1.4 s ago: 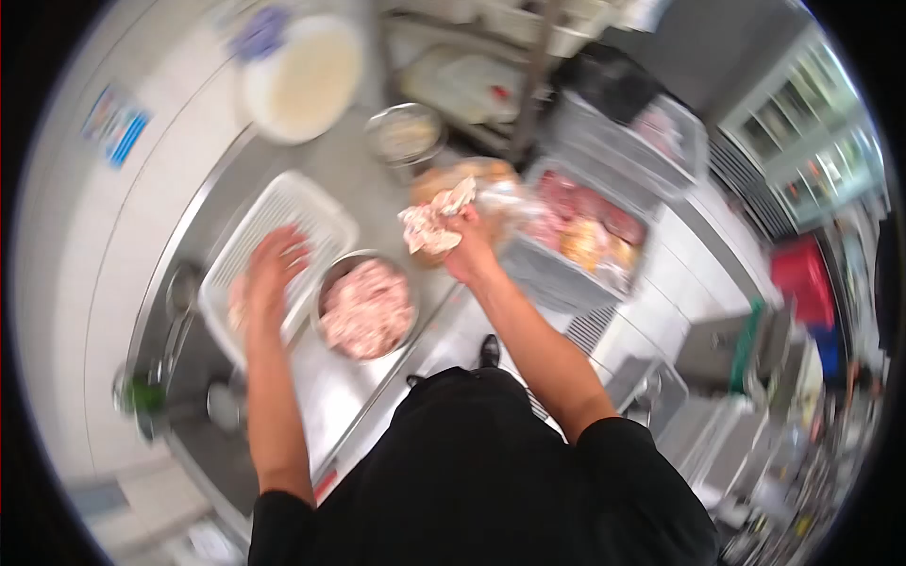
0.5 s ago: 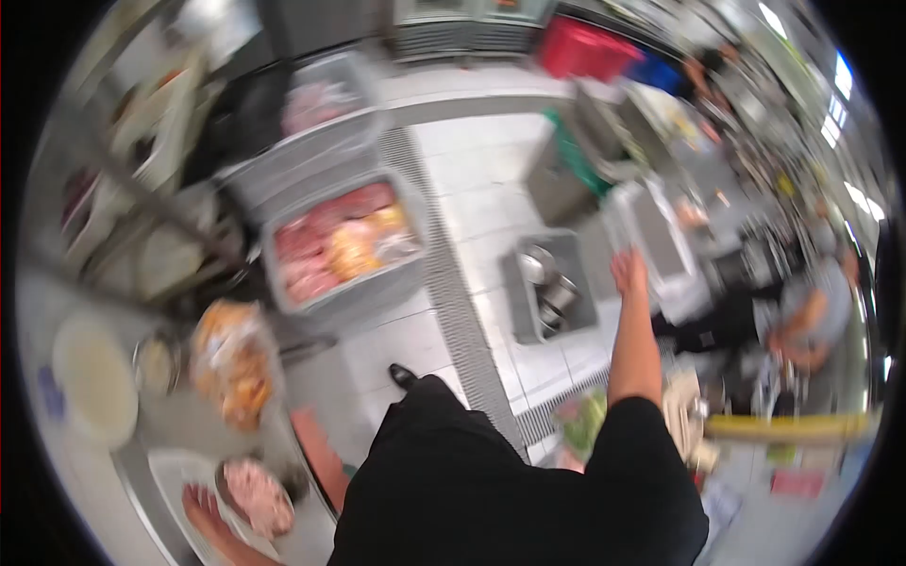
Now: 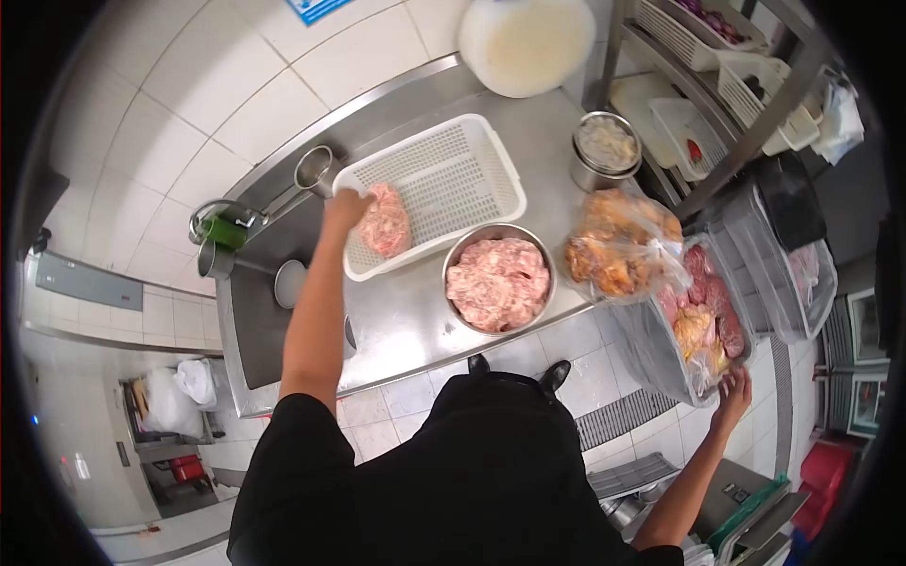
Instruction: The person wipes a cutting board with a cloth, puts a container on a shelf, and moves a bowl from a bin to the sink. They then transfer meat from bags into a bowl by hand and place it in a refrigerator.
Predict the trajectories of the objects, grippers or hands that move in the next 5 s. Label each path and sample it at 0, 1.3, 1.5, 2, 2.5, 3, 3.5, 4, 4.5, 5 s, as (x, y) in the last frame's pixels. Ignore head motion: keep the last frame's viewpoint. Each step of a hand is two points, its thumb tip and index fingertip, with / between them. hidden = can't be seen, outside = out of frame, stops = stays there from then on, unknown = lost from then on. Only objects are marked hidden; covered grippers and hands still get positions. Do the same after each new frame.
clear plastic bag of raw meat: (384, 221) (368, 198) (369, 198) (374, 196) (366, 195) (331, 162) (444, 230) (495, 274) (525, 286) (528, 295)
left hand: (376, 192)/(361, 196) (388, 207)/(385, 201) (387, 205)/(386, 201) (396, 194)/(378, 190) (379, 218)/(376, 204) (365, 143)/(380, 141) (469, 179)/(457, 206) (500, 241)/(484, 249) (515, 246)/(501, 241) (509, 247)/(499, 247)
right hand: (739, 371)/(739, 362) (401, 204)/(405, 174) (403, 198)/(406, 175) (410, 188)/(413, 182) (406, 164)/(409, 164) (414, 148)/(400, 124) (516, 232)/(509, 223) (520, 285)/(520, 275) (545, 274)/(544, 269) (542, 282)/(542, 274)

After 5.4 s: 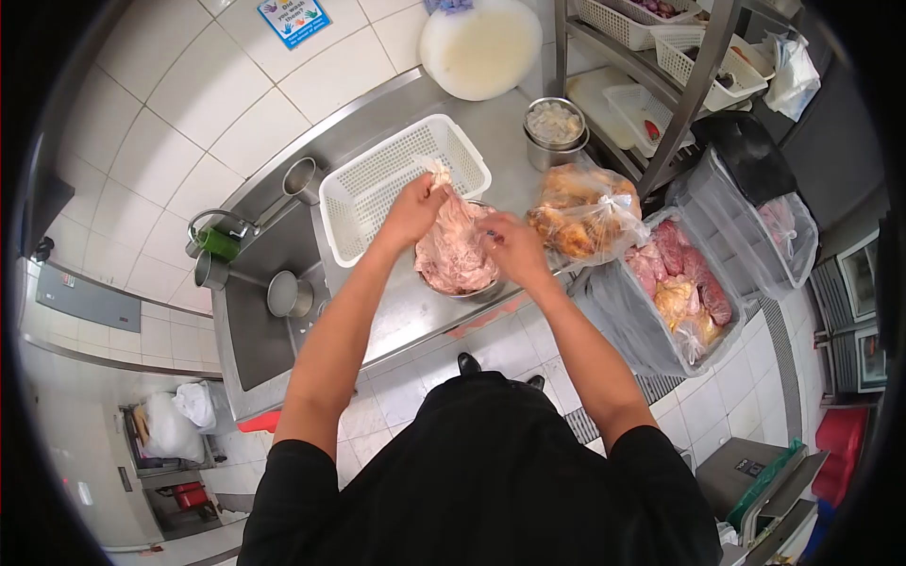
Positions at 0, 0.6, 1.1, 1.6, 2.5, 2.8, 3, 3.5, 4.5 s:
clear plastic bag of raw meat: (453, 224) (460, 173) (466, 173) (543, 167) outside hidden hidden hidden hidden
steel pot of pink raw meat: (459, 263) (459, 263) (459, 263) (464, 251) (527, 274) (633, 278) (718, 311) (820, 360) (862, 372)
left hand: (447, 187)/(445, 194) (462, 139)/(458, 145) (447, 158)/(461, 158) (447, 288)/(447, 294) (515, 318)/(512, 293) (619, 316)/(619, 303) (712, 325)/(711, 318) (818, 341)/(818, 345) unknown
right hand: (482, 241)/(480, 223) (491, 256)/(491, 233) (465, 188)/(461, 170) (553, 177)/(552, 158) unknown

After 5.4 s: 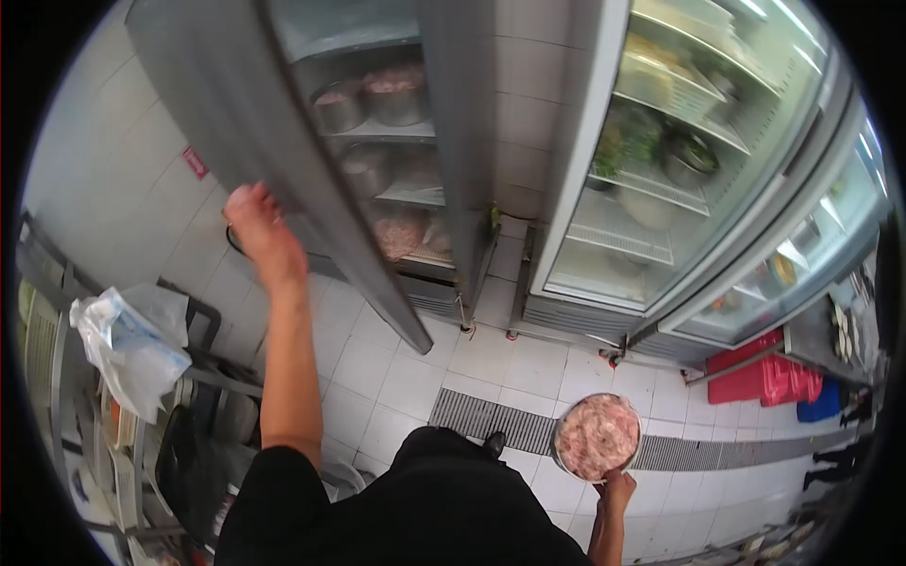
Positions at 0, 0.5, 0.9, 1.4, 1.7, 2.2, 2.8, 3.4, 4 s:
steel pot of pink raw meat: (596, 437) (466, 298) (411, 271) (420, 276) (430, 287) (416, 260) (416, 177) stops
grey refrigerator door: (290, 156) (178, 214) (178, 214) (178, 214) (178, 214) (178, 214) (178, 214) (195, 175) (161, 180)
small steel pot of pale raw meat: (340, 106) (340, 106) (325, 107) (320, 102) (327, 104) (338, 110) stops
left hand: (238, 196)/(247, 182) (121, 327)/(118, 314) (317, 127)/(304, 113) (358, 114)/(349, 102) (329, 113)/(311, 107) (369, 252)/(387, 261) (375, 174)/(388, 174) (165, 289)/(171, 292) (148, 303)/(160, 295)
right hand: (611, 466)/(610, 470) (490, 319)/(491, 318) (426, 286)/(426, 286) (431, 291)/(432, 290) (439, 304)/(441, 304) (428, 269)/(428, 272) (424, 172)/(435, 175) (443, 253)/(444, 258) (449, 291)/(454, 295)

